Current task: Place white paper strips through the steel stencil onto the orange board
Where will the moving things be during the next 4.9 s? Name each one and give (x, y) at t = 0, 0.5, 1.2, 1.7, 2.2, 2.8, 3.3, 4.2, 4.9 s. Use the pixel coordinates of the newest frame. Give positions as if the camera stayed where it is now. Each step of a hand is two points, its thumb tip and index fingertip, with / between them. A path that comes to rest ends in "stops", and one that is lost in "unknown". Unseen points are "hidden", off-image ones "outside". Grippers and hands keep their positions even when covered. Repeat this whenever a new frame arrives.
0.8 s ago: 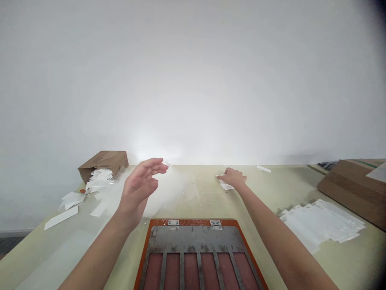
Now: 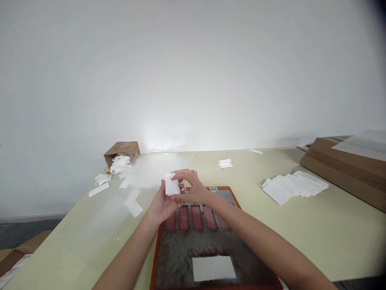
stack of white paper strips: (172, 184) (165, 183) (164, 185) (168, 188) (171, 189) (171, 189) (172, 189) (178, 193) (200, 215)
white paper strip: hidden hidden (185, 179) (234, 203) (240, 205) (242, 206) (241, 207) stops
left hand: (167, 175)/(179, 180) (164, 179)/(168, 179) (165, 182)/(168, 181) (169, 189)/(172, 183) (174, 191)/(177, 185) (175, 192)/(177, 187) (175, 191)/(177, 186) (180, 194)/(182, 189) (207, 217)/(206, 210)
right hand: (170, 201)/(171, 181) (166, 179)/(166, 175) (188, 175)/(190, 169) (231, 201)/(230, 198) (235, 205)/(234, 201) (237, 206)/(235, 202) (237, 207)/(233, 201) (226, 195)/(225, 194) (209, 206)/(207, 203)

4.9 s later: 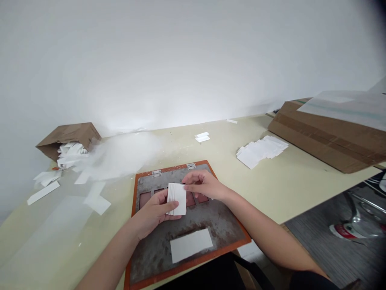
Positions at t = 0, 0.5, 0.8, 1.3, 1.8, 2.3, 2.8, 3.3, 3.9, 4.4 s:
stack of white paper strips: (176, 199) (172, 195) (168, 192) (168, 192) (169, 193) (169, 193) (172, 197) (170, 198) (166, 192) (166, 193)
white paper strip: hidden (185, 192) (199, 190) (200, 190) (200, 192) (200, 192) (201, 196) stops
left hand: (181, 202)/(182, 193) (177, 197)/(178, 190) (172, 194)/(174, 188) (172, 193)/(174, 188) (170, 192)/(173, 188) (170, 192)/(172, 188) (175, 197)/(177, 191) (176, 198)/(178, 191) (171, 192)/(173, 188) (171, 192)/(173, 189)
right hand: (183, 188)/(183, 185) (188, 182)/(188, 180) (199, 179)/(199, 178) (200, 181)/(200, 180) (200, 186)/(199, 184) (199, 194)/(198, 189) (186, 187)/(184, 182) (187, 181)/(187, 178) (188, 184)/(189, 182) (187, 185)/(189, 183)

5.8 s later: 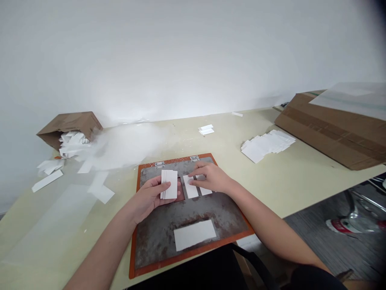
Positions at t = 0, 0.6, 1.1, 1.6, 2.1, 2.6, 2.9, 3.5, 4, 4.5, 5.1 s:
stack of white paper strips: (169, 184) (170, 185) (169, 184) (165, 182) (158, 177) (157, 176) (157, 177) (157, 177) (158, 177) (165, 184) (152, 175)
white paper strip: hidden hidden hidden hidden hidden hidden hidden hidden hidden (168, 185) (166, 176)
left hand: (172, 182)/(175, 180) (169, 181)/(174, 177) (169, 182)/(174, 178) (166, 179)/(170, 175) (161, 174)/(163, 171) (158, 173)/(161, 171) (158, 173)/(161, 171) (158, 174)/(161, 171) (157, 174)/(162, 171) (167, 181)/(173, 177) (150, 169)/(159, 167)
right hand: (190, 183)/(188, 178) (190, 184)/(189, 180) (191, 185)/(191, 180) (172, 172)/(172, 167) (179, 173)/(179, 172) (179, 178)/(179, 177) (179, 178)/(179, 177) (179, 177)/(178, 178) (179, 186)/(177, 185) (173, 177)/(174, 172) (171, 166)/(173, 164)

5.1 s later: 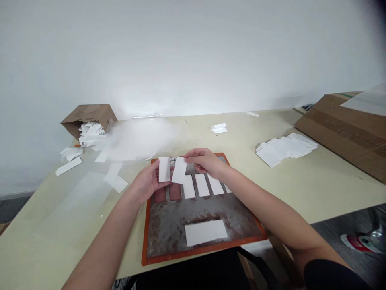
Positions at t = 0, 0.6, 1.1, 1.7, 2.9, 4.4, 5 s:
stack of white paper strips: (164, 169) (152, 164) (153, 164) (154, 165) (161, 167) (142, 162) (142, 162)
white paper strip: (179, 171) (173, 187) (174, 187) (174, 188) (170, 194) stops
white paper strip: hidden hidden hidden hidden (166, 170) (158, 190) (159, 191)
left hand: (163, 163)/(171, 162) (148, 158)/(156, 157) (149, 159)/(157, 157) (150, 160)/(158, 157) (163, 163)/(168, 161) (147, 153)/(147, 157) (149, 153)/(147, 158)
right hand: (184, 162)/(185, 160) (176, 176)/(178, 174) (176, 177)/(178, 175) (176, 177)/(177, 177) (174, 162)/(178, 165) (161, 180)/(165, 179) (163, 185)/(158, 181)

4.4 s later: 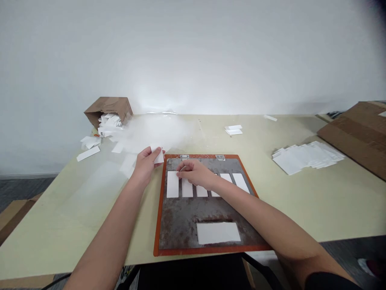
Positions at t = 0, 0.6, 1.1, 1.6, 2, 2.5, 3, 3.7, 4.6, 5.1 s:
stack of white paper strips: (158, 155) (158, 155) (159, 155) (166, 155) (184, 157) (239, 143) stops
hinged steel stencil: (211, 205) (211, 205) (211, 205) (211, 205) (211, 205) (211, 205) (211, 205) (209, 204) (213, 146) (205, 122)
left hand: (164, 147)/(162, 151) (166, 147)/(163, 152) (167, 147)/(163, 153) (175, 151)/(171, 155) (177, 152)/(177, 151) (168, 146)/(170, 149) (170, 156)/(165, 135) (166, 151)/(171, 148) (158, 161)/(169, 149) (166, 133)/(171, 134)
right hand: (175, 175)/(179, 174) (176, 180)/(171, 175) (170, 187)/(176, 177) (179, 168)/(177, 160) (186, 160)/(193, 165) (250, 146)/(250, 149) (158, 125)/(144, 130) (217, 237)/(211, 222) (232, 129)/(225, 135) (234, 85)/(236, 96)

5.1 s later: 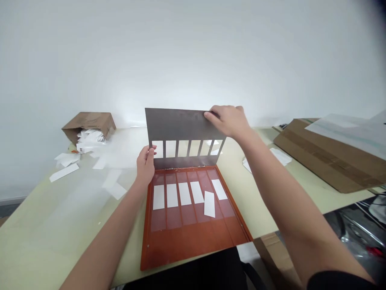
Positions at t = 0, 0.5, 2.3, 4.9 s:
white paper strip: (209, 204) (209, 204) (210, 204) (210, 191)
left hand: (152, 149)/(157, 149) (158, 167)/(156, 156) unknown
right hand: (205, 111)/(208, 117) (188, 114)/(192, 121) (214, 214)/(212, 198) (215, 202)/(209, 182)

